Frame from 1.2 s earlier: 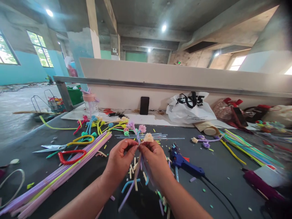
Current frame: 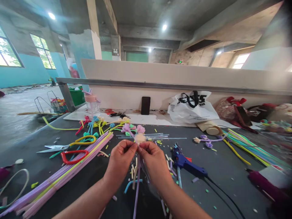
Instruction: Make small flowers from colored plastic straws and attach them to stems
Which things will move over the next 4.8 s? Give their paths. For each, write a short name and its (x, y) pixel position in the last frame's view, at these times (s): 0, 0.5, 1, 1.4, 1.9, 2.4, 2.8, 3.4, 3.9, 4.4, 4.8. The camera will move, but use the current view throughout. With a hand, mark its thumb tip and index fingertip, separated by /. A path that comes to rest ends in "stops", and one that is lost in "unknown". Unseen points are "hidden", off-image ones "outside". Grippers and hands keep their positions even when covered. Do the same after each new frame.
bunch of pastel pipe-cleaner flowers: (138, 149) (137, 150) (138, 150) (139, 148) (140, 147) (140, 148) (139, 149) (142, 147) (146, 143) (152, 140) (150, 141)
left hand: (137, 144)/(137, 146) (137, 144)/(135, 147) (138, 145)/(137, 147) (139, 144)/(138, 146) (134, 140)/(132, 138) (135, 146)/(138, 145) (136, 147)/(137, 149) (138, 143)/(138, 139) (139, 144)/(143, 145) (157, 140)/(157, 145) (156, 145)/(156, 147)
right hand: (138, 148)/(138, 149) (138, 149)/(138, 150) (138, 148)/(137, 151) (138, 147)/(139, 150) (139, 146)/(139, 150) (139, 146)/(139, 151) (139, 148)/(140, 153) (142, 143)/(142, 146) (146, 141)/(147, 142) (153, 139)/(154, 140) (152, 139)/(153, 141)

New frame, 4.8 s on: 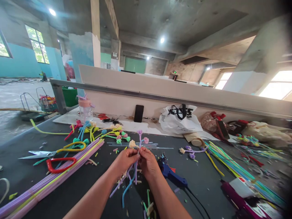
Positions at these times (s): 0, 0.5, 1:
left hand: (143, 156)/(143, 157) (138, 153)/(137, 159) (138, 156)/(136, 161)

